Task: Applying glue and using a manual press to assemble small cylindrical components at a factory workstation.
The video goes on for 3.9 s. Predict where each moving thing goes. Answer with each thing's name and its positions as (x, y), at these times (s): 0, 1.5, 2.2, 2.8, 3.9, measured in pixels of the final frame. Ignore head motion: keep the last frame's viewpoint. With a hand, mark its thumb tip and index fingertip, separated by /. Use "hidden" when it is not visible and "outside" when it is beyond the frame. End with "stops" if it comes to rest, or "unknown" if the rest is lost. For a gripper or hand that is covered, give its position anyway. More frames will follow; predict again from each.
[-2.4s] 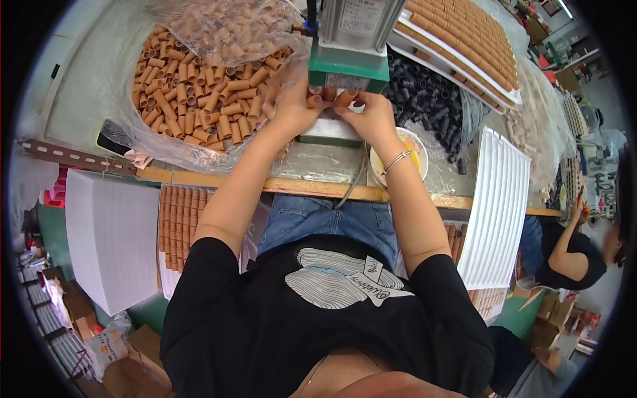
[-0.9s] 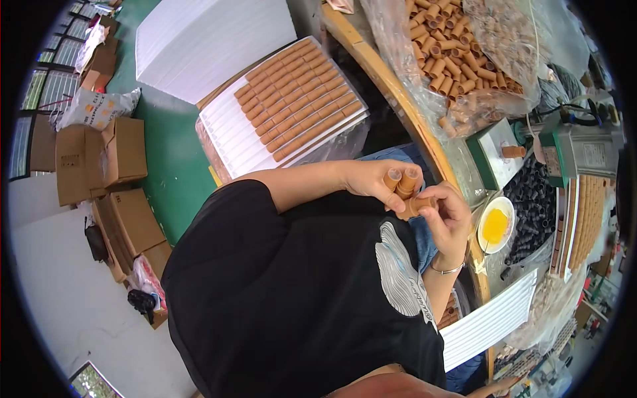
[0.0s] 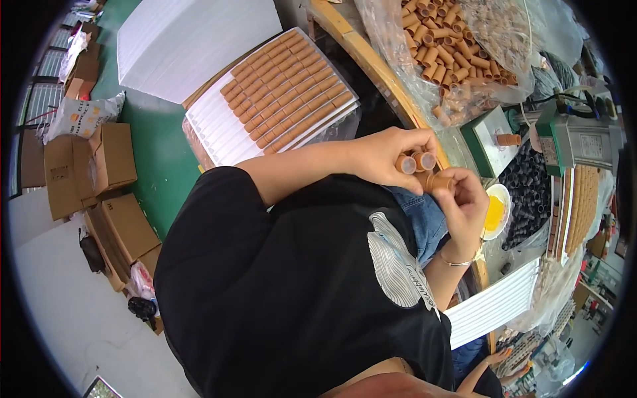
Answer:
bunch of brown cylindrical tubes: (423, 171) (447, 187) (445, 195) (452, 189) (444, 181)
left hand: (422, 191)/(428, 162) (438, 209)/(454, 183) (444, 200)/(454, 186) (449, 204)/(455, 181) (443, 198)/(448, 176)
right hand: (436, 188)/(443, 175) (451, 203)/(461, 198) (465, 191)/(467, 207) (462, 199)/(472, 194) (455, 194)/(462, 188)

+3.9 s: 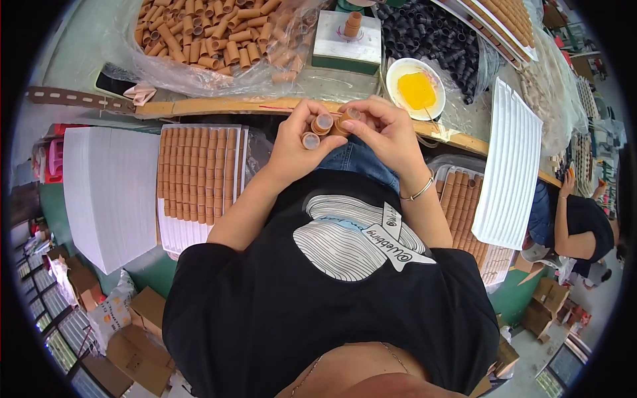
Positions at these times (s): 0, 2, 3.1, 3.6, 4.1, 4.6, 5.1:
empty white ridged tray: (509, 164) (509, 164) (590, 95) hidden outside stops
left hand: (344, 138)/(327, 118) (161, 210)/(157, 209) outside outside outside outside unknown
right hand: (345, 127)/(349, 113) (355, 152)/(361, 142) (547, 129)/(559, 110) outside outside (549, 142)/(546, 141) (519, 124)/(527, 128)

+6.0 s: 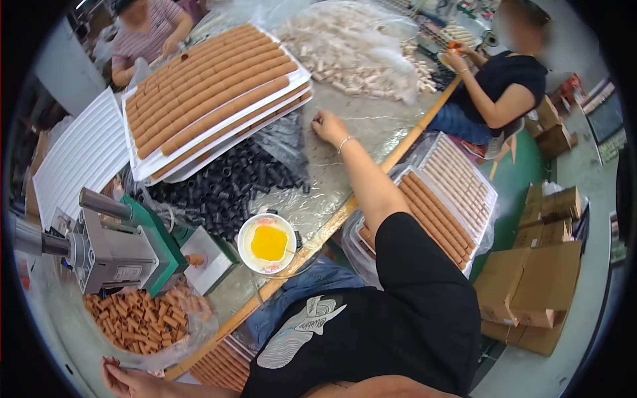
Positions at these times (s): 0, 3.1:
right hand: (315, 124)/(318, 120) (571, 274)/(577, 239)

